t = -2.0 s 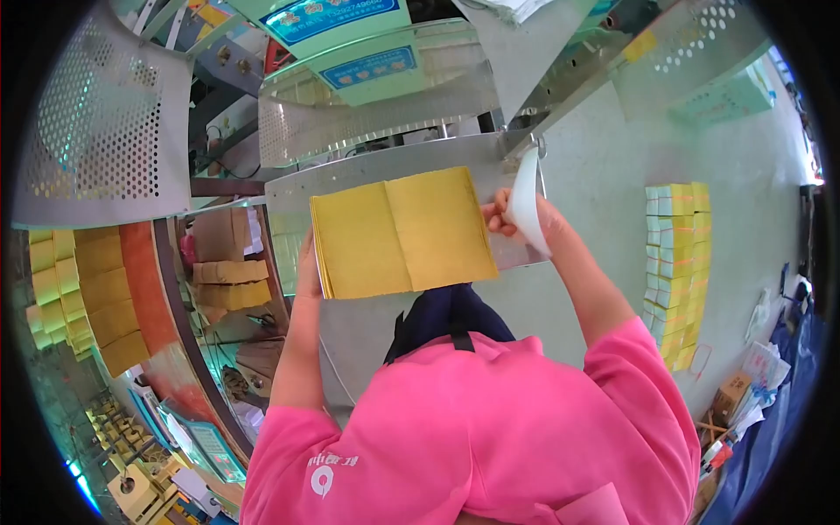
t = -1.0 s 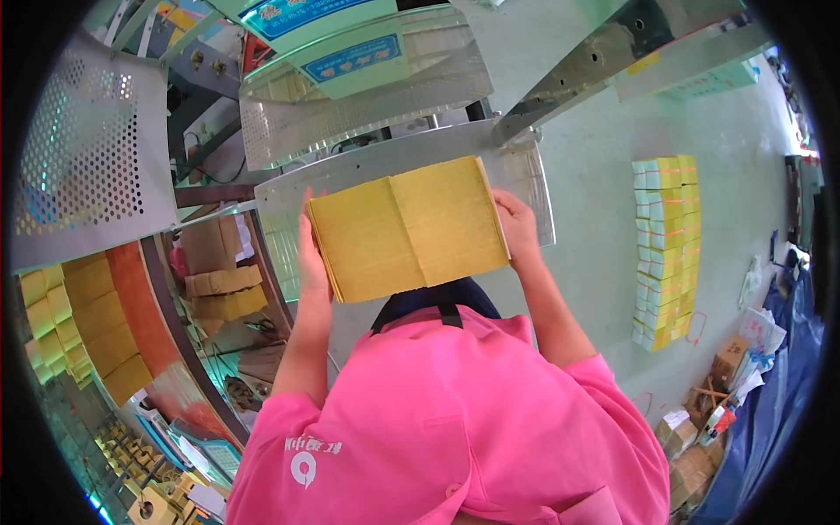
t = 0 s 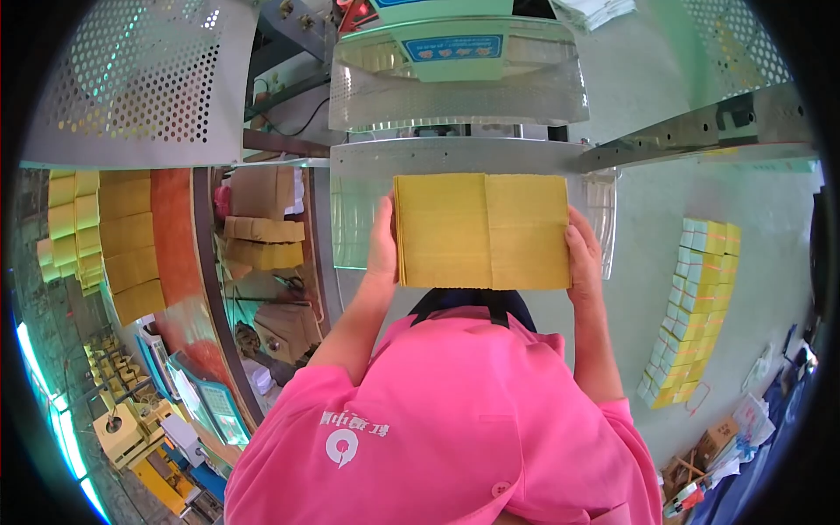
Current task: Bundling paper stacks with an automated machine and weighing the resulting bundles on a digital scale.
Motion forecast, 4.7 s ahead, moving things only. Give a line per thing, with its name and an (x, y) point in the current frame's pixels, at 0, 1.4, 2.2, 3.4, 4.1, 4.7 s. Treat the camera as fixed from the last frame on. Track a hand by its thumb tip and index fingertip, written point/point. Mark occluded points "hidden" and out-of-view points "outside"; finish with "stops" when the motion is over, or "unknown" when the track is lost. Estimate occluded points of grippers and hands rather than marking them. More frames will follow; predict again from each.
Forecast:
yellow paper stack: (482, 231) (484, 228) (484, 226) (481, 219) (508, 122) (507, 120)
left hand: (386, 199)/(409, 186) (406, 278)/(406, 228) (388, 260)/(389, 219) (401, 200)/(424, 186) (431, 98)/(448, 94) (443, 117)/(444, 100)
right hand: (569, 229)/(563, 209) (580, 220)/(564, 207) (581, 220)/(565, 207) (560, 211)/(550, 193) (585, 125)/(575, 110) (582, 116)/(569, 104)

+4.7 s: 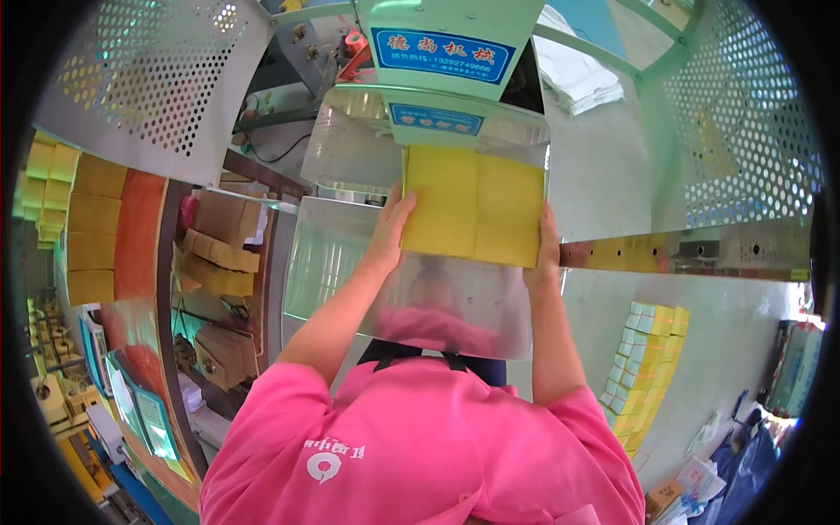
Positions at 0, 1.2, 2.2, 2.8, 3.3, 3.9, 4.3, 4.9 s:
yellow paper stack: (472, 206) (480, 202) (424, 285) (420, 291) (413, 324) (527, 463) (600, 430) (676, 374)
white paper sheet: hidden hidden (486, 312) (479, 328) (473, 334) hidden hidden hidden
left hand: (413, 196)/(418, 177) (431, 185)/(440, 187) (350, 260)/(375, 264) (340, 250)/(353, 257) (369, 287)/(382, 286) (549, 435)/(544, 429) (623, 395)/(614, 398) (690, 338)/(682, 350)
right hand: (544, 211)/(535, 195) (537, 218)/(522, 208) (498, 308)/(486, 282) (502, 329)/(494, 320) (476, 347)/(466, 339) (537, 482)/(537, 469) (607, 446)/(601, 435) (682, 387)/(675, 381)

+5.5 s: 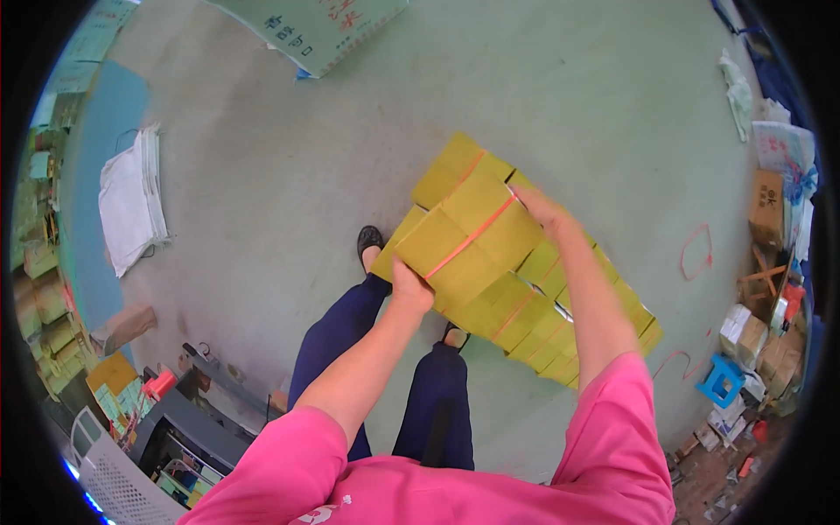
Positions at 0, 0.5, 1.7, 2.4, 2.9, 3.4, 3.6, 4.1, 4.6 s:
yellow paper stack: (470, 239) (474, 187) hidden hidden hidden hidden hidden hidden hidden
left hand: (404, 239)/(430, 233) (416, 207)/(434, 201) (509, 493)/(506, 493) outside outside outside outside stops
right hand: (511, 186)/(502, 196) (496, 135)/(494, 147) (496, 333)/(494, 324) (394, 504)/(395, 497) (330, 514)/(329, 508) outside outside outside outside

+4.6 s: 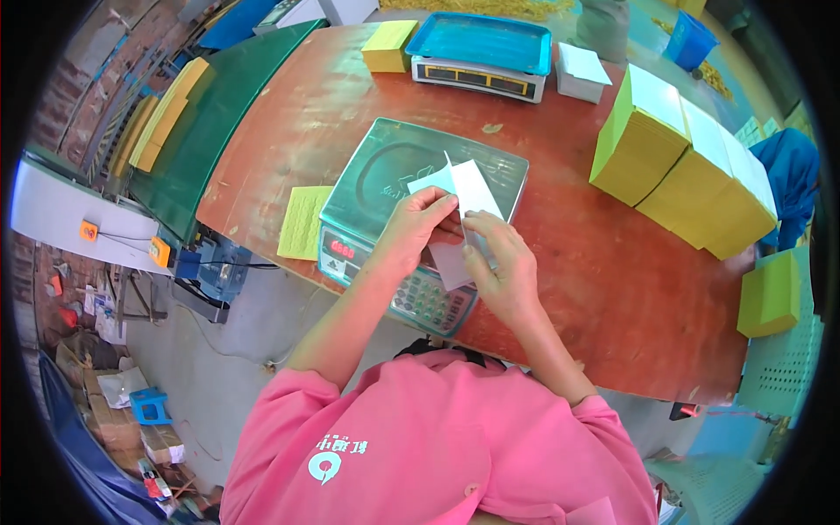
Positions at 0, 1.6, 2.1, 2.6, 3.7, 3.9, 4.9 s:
white paper sheet: (440, 186) (443, 184) (444, 186) (402, 214) (792, 259) (786, 261) (778, 283)
white paper sheet: (475, 197) (465, 228) (469, 222) (492, 187) (675, 347) (677, 348) (739, 327)
left hand: (454, 197)/(456, 208) (457, 191)/(459, 207) (457, 195)/(462, 210) (354, 243)/(363, 225) (787, 257)/(786, 256) (784, 256)/(782, 256) (791, 272)/(792, 261)
right hand: (470, 252)/(472, 222) (472, 202)/(468, 202) (467, 199)/(471, 202) (518, 212)/(523, 217) (681, 358)/(684, 358) (683, 358)/(685, 358) (747, 337)/(752, 333)

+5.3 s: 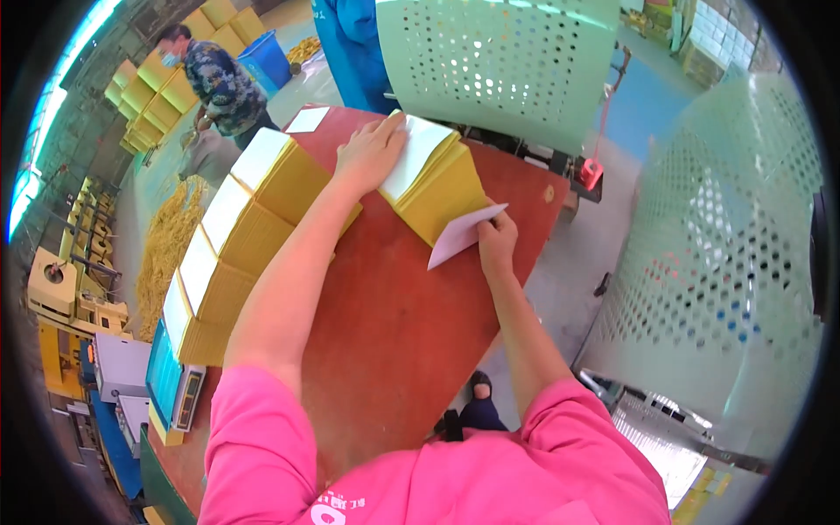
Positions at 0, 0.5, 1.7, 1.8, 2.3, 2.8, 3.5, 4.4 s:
yellow paper stack: (430, 184) (407, 433) (651, 473) (650, 471) (635, 464) (640, 468) (644, 473) (682, 445)
white paper sheet: (413, 152) (373, 468) (626, 445) hidden hidden hidden hidden hidden
white paper sheet: (462, 235) (488, 427) (674, 499) (685, 491) (661, 473) (668, 473) (669, 494) hidden
left hand: (402, 134)/(399, 120) (369, 452)/(363, 414) (621, 457)/(630, 443) (618, 455)/(626, 440) (621, 453)/(623, 448) (622, 457)/(622, 449) (624, 448)/(619, 446) (648, 461)/(649, 444)
right hand: (483, 221)/(482, 197) (473, 424)/(474, 427) (682, 487)/(683, 489) (685, 484)/(685, 486) (661, 475)/(661, 466) (668, 475)/(667, 467) (680, 482)/(676, 471) (700, 461)/(706, 459)

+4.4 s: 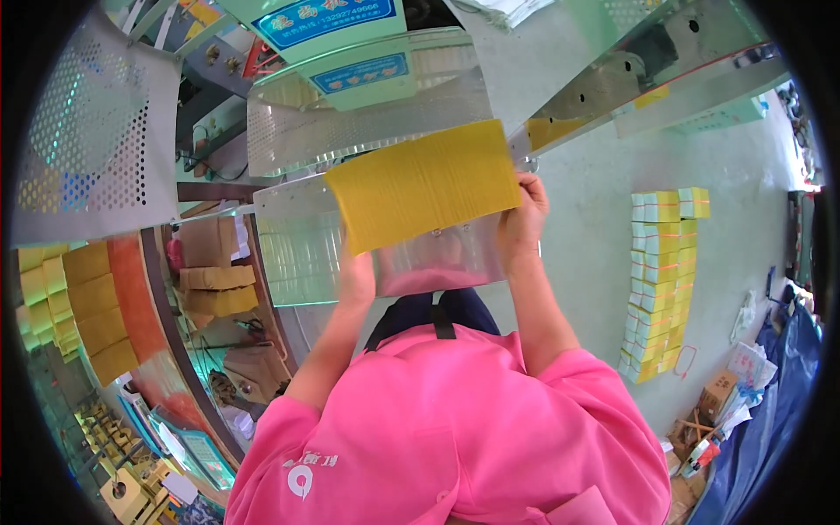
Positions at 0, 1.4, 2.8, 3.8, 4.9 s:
yellow paper stack: (424, 185) (432, 181) (410, 228) (401, 137) (403, 139)
left hand: (364, 236)/(361, 215) (366, 222)/(357, 196) (324, 241)/(350, 227) (334, 153)/(341, 133) (372, 142)/(382, 130)
right hand: (507, 187)/(510, 179) (515, 209)/(534, 164) (492, 203)/(479, 192) (484, 126)/(472, 110) (492, 135)/(489, 130)

